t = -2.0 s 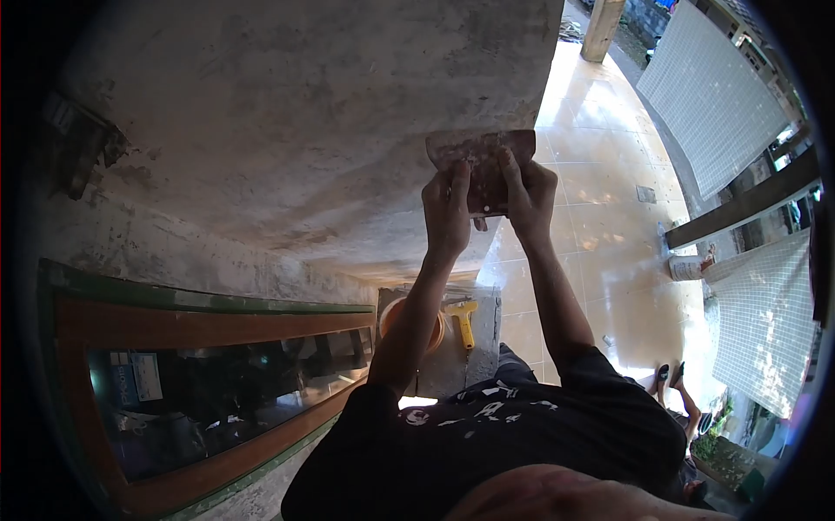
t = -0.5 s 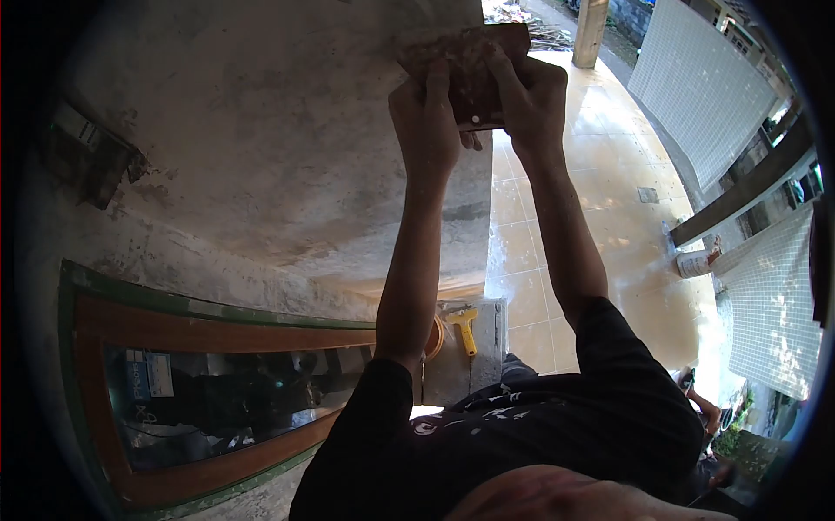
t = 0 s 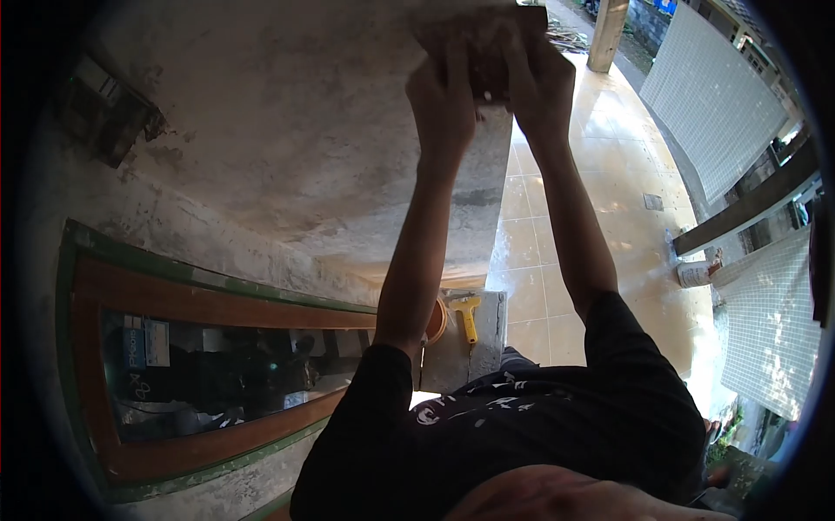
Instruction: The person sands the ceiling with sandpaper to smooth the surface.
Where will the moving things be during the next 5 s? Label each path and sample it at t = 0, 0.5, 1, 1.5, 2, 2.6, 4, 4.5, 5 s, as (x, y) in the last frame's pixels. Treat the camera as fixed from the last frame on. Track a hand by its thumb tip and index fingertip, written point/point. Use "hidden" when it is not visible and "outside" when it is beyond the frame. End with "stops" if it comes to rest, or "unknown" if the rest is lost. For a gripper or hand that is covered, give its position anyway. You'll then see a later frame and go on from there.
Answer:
flat reddish-brown scraper: (483, 52) (394, 126) (389, 122) (389, 124) (381, 114) (379, 104) (394, 122) (392, 109) (393, 102)
left hand: (460, 42)/(476, 71) (374, 127)/(390, 128) (366, 119)/(385, 126) (364, 117)/(382, 123) (358, 107)/(381, 116) (353, 101)/(377, 115) (367, 114)/(388, 127) (362, 99)/(384, 114) (367, 93)/(390, 113)
right hand: (509, 36)/(503, 54) (411, 112)/(412, 127) (405, 105)/(406, 114) (404, 105)/(406, 121) (397, 94)/(399, 106) (396, 86)/(397, 99) (408, 108)/(411, 117) (409, 92)/(412, 106) (410, 85)/(416, 103)

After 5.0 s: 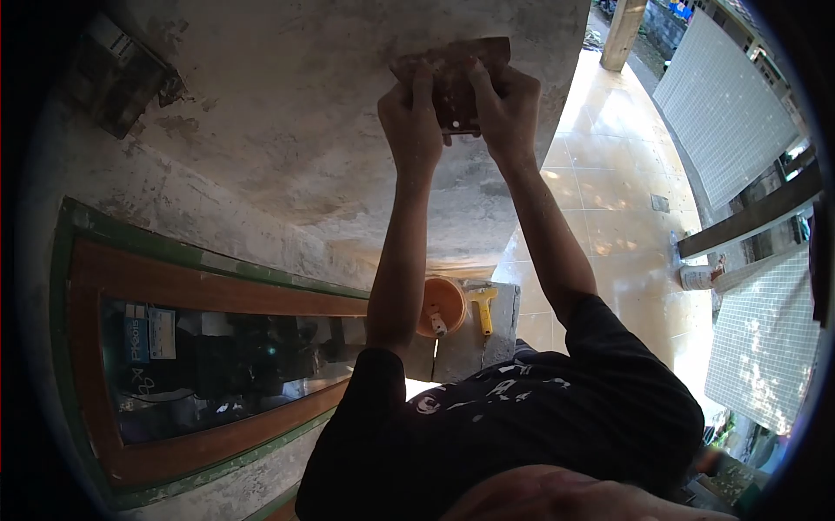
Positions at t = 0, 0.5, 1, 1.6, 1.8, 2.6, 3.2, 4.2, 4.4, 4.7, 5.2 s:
flat reddish-brown scraper: (451, 82) (458, 86) (453, 65) (490, 90) (507, 86) (501, 77) (500, 80) (486, 78) (477, 50) (484, 127) (473, 65)
left hand: (426, 69)/(448, 93) (427, 67)/(451, 94) (422, 54)/(447, 81) (459, 82)/(479, 105) (482, 78)/(499, 100) (473, 67)/(497, 90) (467, 63)/(492, 87) (452, 57)/(477, 88) (441, 39)/(469, 72) (457, 116)/(472, 145) (458, 62)/(467, 65)
right hand: (472, 67)/(473, 87) (477, 68)/(476, 86) (475, 56)/(474, 75) (515, 78)/(505, 84) (530, 71)/(519, 78) (522, 62)/(521, 81) (521, 64)/(518, 82) (511, 59)/(509, 78) (502, 40)/(504, 60) (506, 113)/(505, 125) (496, 48)/(497, 76)

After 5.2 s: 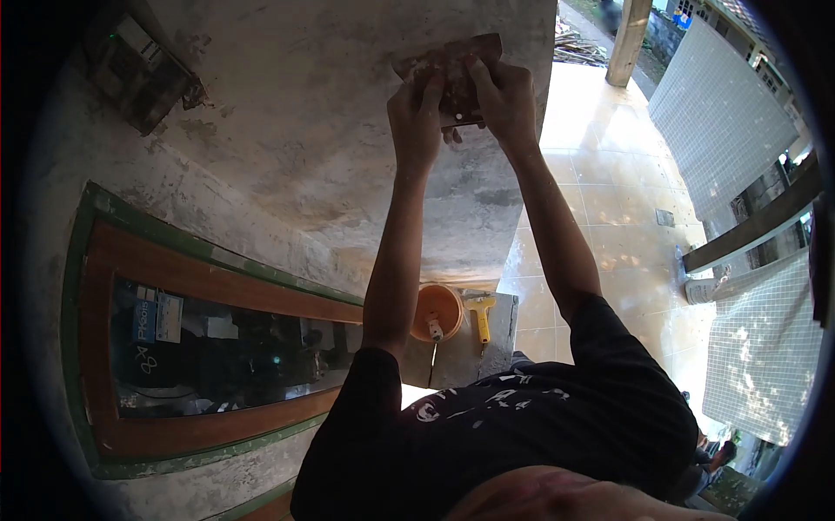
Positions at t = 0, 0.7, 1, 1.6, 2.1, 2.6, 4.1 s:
flat reddish-brown scraper: (453, 78) (445, 34) (483, 40) outside outside outside outside
left hand: (438, 76)/(448, 79) (427, 28)/(443, 35) (464, 30)/(482, 53) outside/(466, 2) outside outside outside
right hand: (472, 62)/(476, 87) (463, 12)/(462, 31) (504, 16)/(502, 30) outside outside outside outside

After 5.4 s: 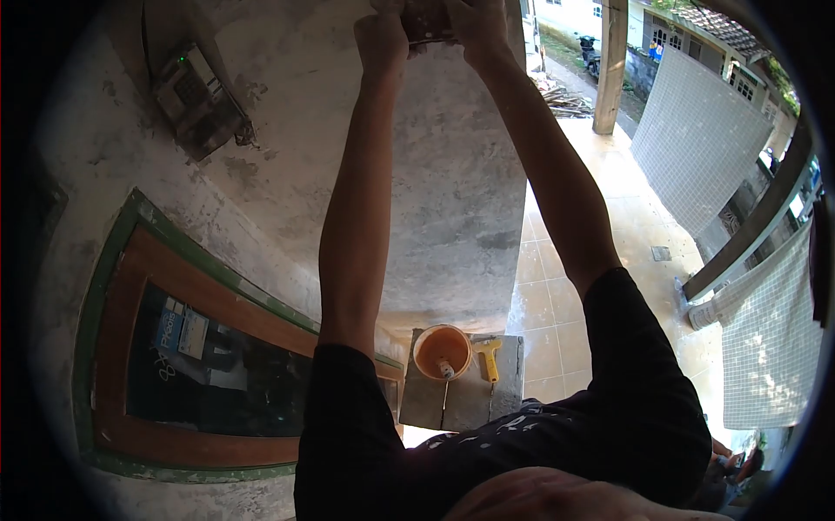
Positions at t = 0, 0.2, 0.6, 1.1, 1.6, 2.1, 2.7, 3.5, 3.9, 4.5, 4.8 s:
flat reddish-brown scraper: (428, 16) (429, 15) (423, 9) (416, 70) (501, 292) (451, 346) (386, 348) (402, 292) (416, 237) stops
left hand: outside/(412, 20) outside/(413, 20) outside/(404, 11) (392, 65)/(408, 86) (359, 371)/(365, 372) (416, 371)/(423, 368) (348, 363)/(373, 336) (394, 293)/(395, 289) (405, 236)/(409, 234) (404, 237)/(407, 233) (399, 230)/(405, 229)
right hand: outside/(446, 17) outside/(450, 15) outside (425, 51)/(427, 55) (510, 281)/(504, 284) (456, 340)/(453, 338) (396, 353)/(398, 350) (406, 283)/(414, 286) (424, 224)/(430, 239) (421, 223)/(425, 231) (420, 221)/(424, 231)

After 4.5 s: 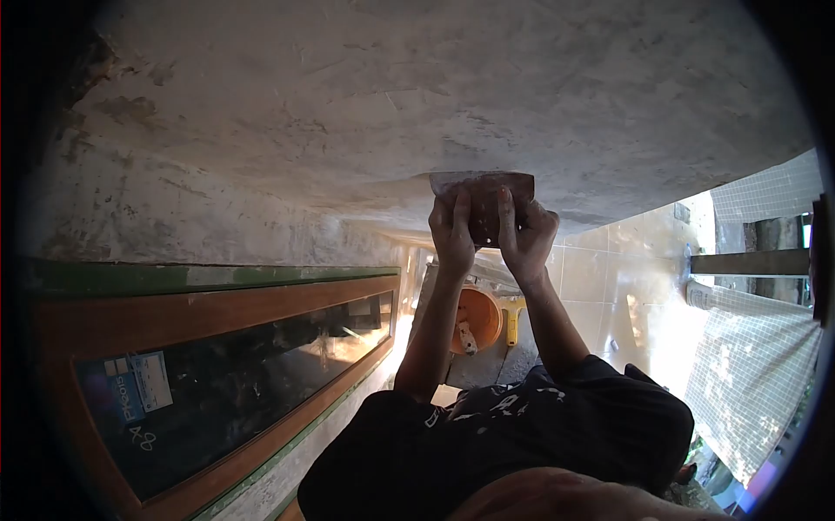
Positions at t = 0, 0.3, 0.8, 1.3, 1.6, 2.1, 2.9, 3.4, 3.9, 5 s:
flat reddish-brown scraper: (483, 206) (484, 206) (482, 204) (479, 206) (472, 201) (505, 205) (503, 204) (493, 194) (466, 160) (640, 275)
left hand: (460, 197)/(463, 186) (456, 189)/(464, 184) (452, 189)/(461, 181) (451, 190)/(458, 181) (444, 186)/(453, 177) (487, 197)/(496, 195) (479, 187)/(491, 184) (465, 177)/(472, 169) (429, 141)/(444, 129) (537, 173)/(569, 159)
right hand: (502, 194)/(503, 205) (502, 192)/(503, 207) (499, 192)/(503, 210) (495, 190)/(501, 212) (487, 189)/(494, 207) (525, 195)/(523, 208) (528, 192)/(524, 202) (523, 179)/(522, 202) (497, 144)/(503, 163) (674, 274)/(652, 265)

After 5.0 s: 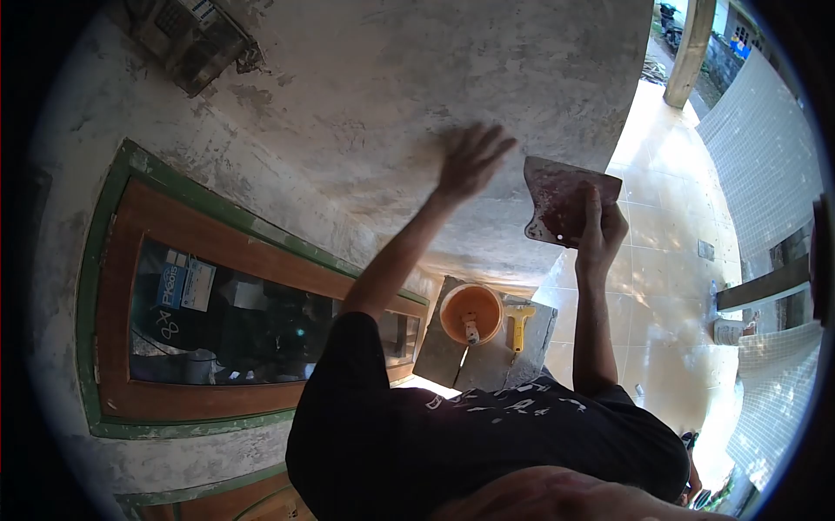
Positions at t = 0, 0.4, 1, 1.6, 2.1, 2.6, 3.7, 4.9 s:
flat reddish-brown scraper: (568, 202) (459, 177) (405, 152) (401, 146) (402, 150) (391, 138) (379, 127) (382, 120)
left hand: (500, 160)/(512, 141) (376, 169)/(379, 149) (387, 144)/(389, 136) (382, 137)/(384, 130) (381, 139)/(387, 138) (370, 130)/(375, 124) (358, 120)/(368, 117) (357, 105)/(368, 102)
right hand: (593, 193)/(581, 197) (473, 162)/(474, 181) (414, 135)/(421, 150) (410, 129)/(417, 146) (412, 132)/(417, 151) (403, 124)/(412, 143) (391, 111)/(400, 128) (388, 98)/(398, 117)

